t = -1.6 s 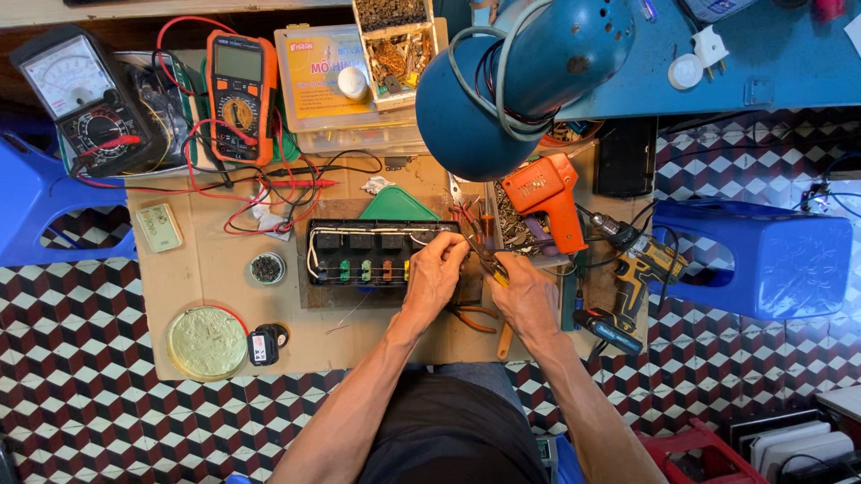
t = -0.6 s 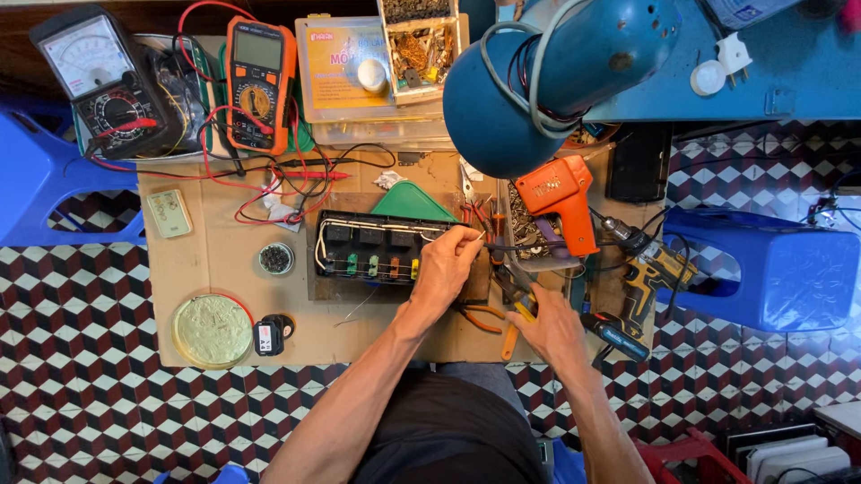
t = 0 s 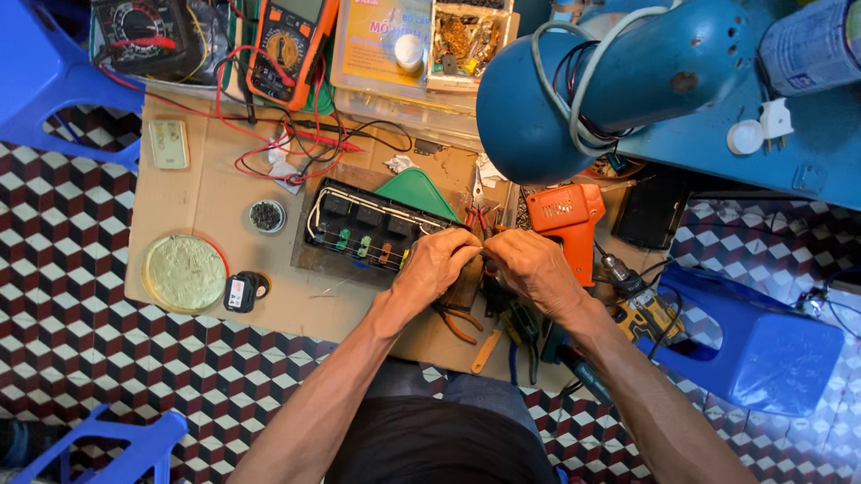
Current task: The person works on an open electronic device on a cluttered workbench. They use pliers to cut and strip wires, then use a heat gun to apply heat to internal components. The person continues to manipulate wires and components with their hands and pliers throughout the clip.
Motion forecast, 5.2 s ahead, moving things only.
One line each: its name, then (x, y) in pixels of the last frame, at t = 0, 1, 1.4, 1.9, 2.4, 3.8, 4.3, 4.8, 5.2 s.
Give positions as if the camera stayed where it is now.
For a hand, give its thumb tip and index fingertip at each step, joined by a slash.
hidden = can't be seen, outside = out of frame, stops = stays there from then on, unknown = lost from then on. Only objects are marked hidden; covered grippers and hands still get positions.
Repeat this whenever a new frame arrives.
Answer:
open black power strip: (379, 235) (385, 239) (385, 238) (383, 240) (383, 241) (408, 237) (409, 232) (397, 232) (415, 229)
left hand: (477, 248)/(476, 243) (480, 254)/(478, 249) (479, 253)/(479, 247) (480, 251)/(480, 247) (480, 254)/(480, 250) (435, 251)/(434, 236) (435, 250)/(432, 201) (381, 270)/(416, 191) (396, 269)/(416, 189)
right hand: (493, 258)/(493, 248) (500, 261)/(494, 247) (498, 263)/(499, 242) (501, 243)/(494, 252) (498, 259)/(491, 248) (527, 281)/(520, 272) (468, 282)/(478, 273) (455, 272)/(467, 262) (468, 292)/(478, 278)

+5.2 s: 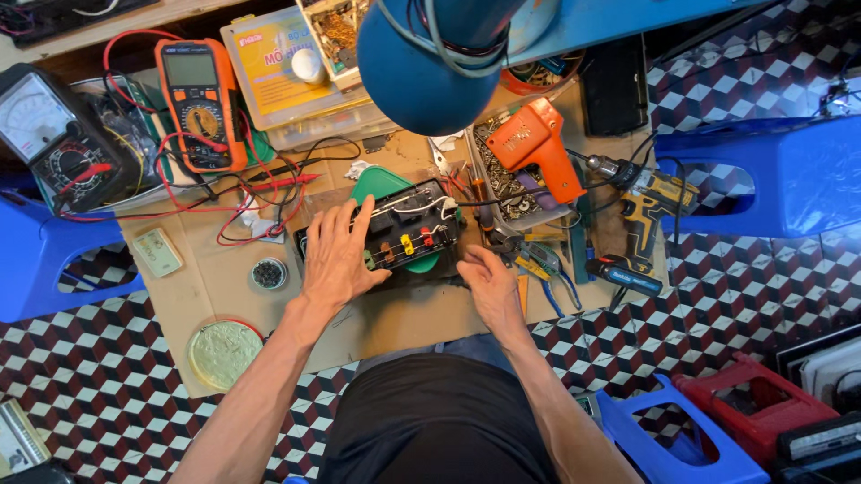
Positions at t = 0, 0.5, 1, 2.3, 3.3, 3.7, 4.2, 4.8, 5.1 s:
open black power strip: (385, 233) (390, 230) (391, 238) (392, 258) (418, 254) (358, 245) (356, 246) (382, 241) (382, 239)
left hand: (386, 276)/(367, 197) (399, 279)/(370, 195) (321, 259)/(283, 241) (352, 291)/(326, 272) (424, 343)/(425, 302) (289, 279)/(283, 252) (282, 271)/(278, 243) (333, 277)/(307, 232) (334, 272)/(310, 228)
right hand: (463, 266)/(469, 248) (518, 280)/(519, 273) (477, 289)/(483, 269) (437, 236)/(438, 218) (409, 246)/(398, 231) (437, 242)/(434, 226) (436, 244)/(432, 225) (439, 229)/(434, 230) (438, 227)/(434, 233)

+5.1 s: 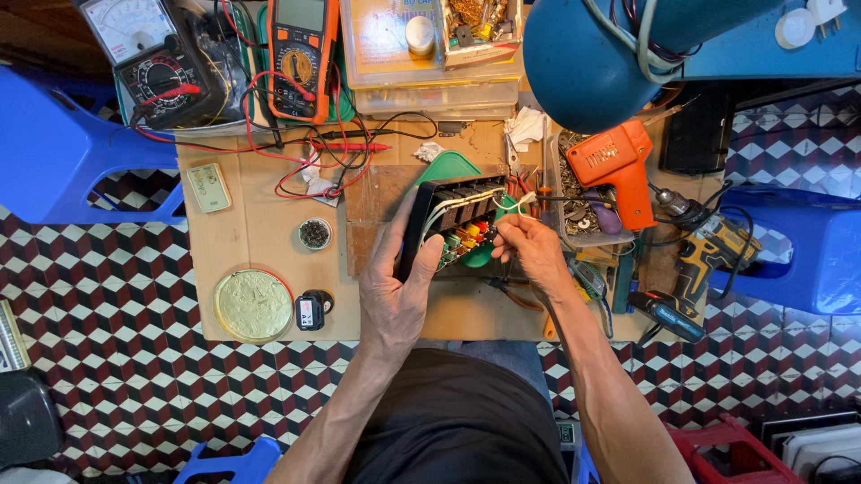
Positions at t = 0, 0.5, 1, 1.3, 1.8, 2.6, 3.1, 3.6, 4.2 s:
open black power strip: (452, 223) (454, 221) (444, 215) (441, 218) (476, 273) (444, 280) (427, 239) stops
orange soldering gun: (612, 163) (612, 163) (612, 163) (612, 163) (627, 187) (696, 224) (675, 288) (660, 288) (583, 246)
small round tin with dark filling: (313, 234) (313, 234) (313, 234) (313, 234) (313, 234) (313, 234) (336, 242) (356, 214) (471, 189)
left hand: (437, 241)/(417, 193) (431, 236)/(416, 187) (424, 240)/(412, 204) (429, 240)/(413, 220) (448, 276)/(430, 257) (417, 277)/(409, 258) (347, 262)/(313, 242) (365, 230)/(326, 202) (476, 215)/(446, 146)
right hand: (505, 224)/(497, 229) (502, 223)/(497, 230) (498, 222)/(493, 235) (497, 226)/(489, 238) (656, 238)/(681, 223) (694, 276)/(719, 237) (615, 310)/(615, 304) (596, 308)/(603, 295) (534, 275)/(542, 259)

